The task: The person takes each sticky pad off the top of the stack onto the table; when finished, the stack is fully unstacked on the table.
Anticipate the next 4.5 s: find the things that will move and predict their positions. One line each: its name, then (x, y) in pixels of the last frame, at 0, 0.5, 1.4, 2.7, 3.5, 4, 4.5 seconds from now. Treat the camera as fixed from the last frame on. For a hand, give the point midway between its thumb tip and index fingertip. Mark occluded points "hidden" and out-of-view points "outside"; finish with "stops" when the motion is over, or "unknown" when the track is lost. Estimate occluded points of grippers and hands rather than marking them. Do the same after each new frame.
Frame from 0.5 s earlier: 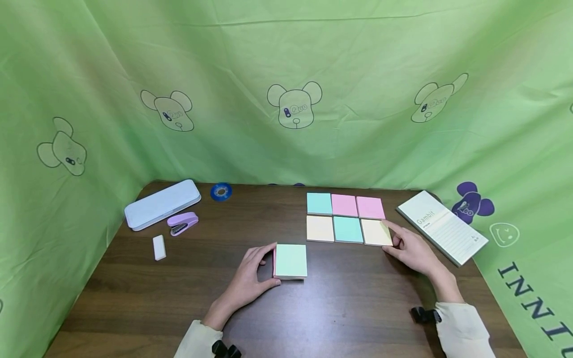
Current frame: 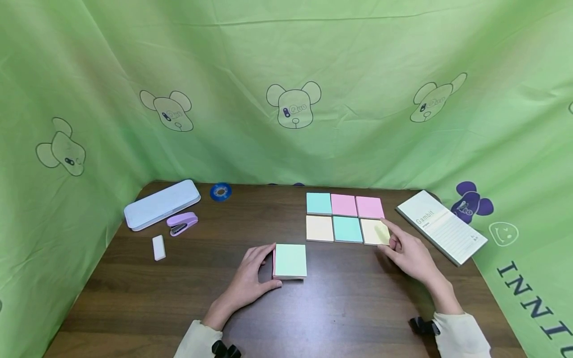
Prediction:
light green sticky pad: (291, 260) (291, 260) (292, 261) (324, 259) stops
right hand: (385, 235) (353, 245) (302, 264) (332, 264) (331, 264) (322, 266) (304, 267)

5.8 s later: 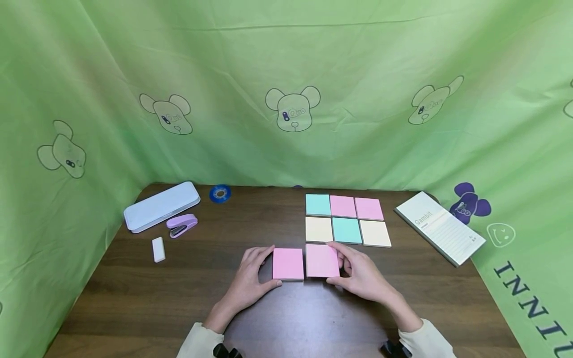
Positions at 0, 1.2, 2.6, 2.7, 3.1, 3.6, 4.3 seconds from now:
pink sticky pad: (322, 261) (352, 263) stops
pink sticky pad: (288, 264) (288, 264) (288, 264) (288, 264) (288, 264) (294, 258) (295, 228)
right hand: (331, 265) (363, 267) (308, 266) (304, 267) (299, 268) (305, 263) (305, 232)

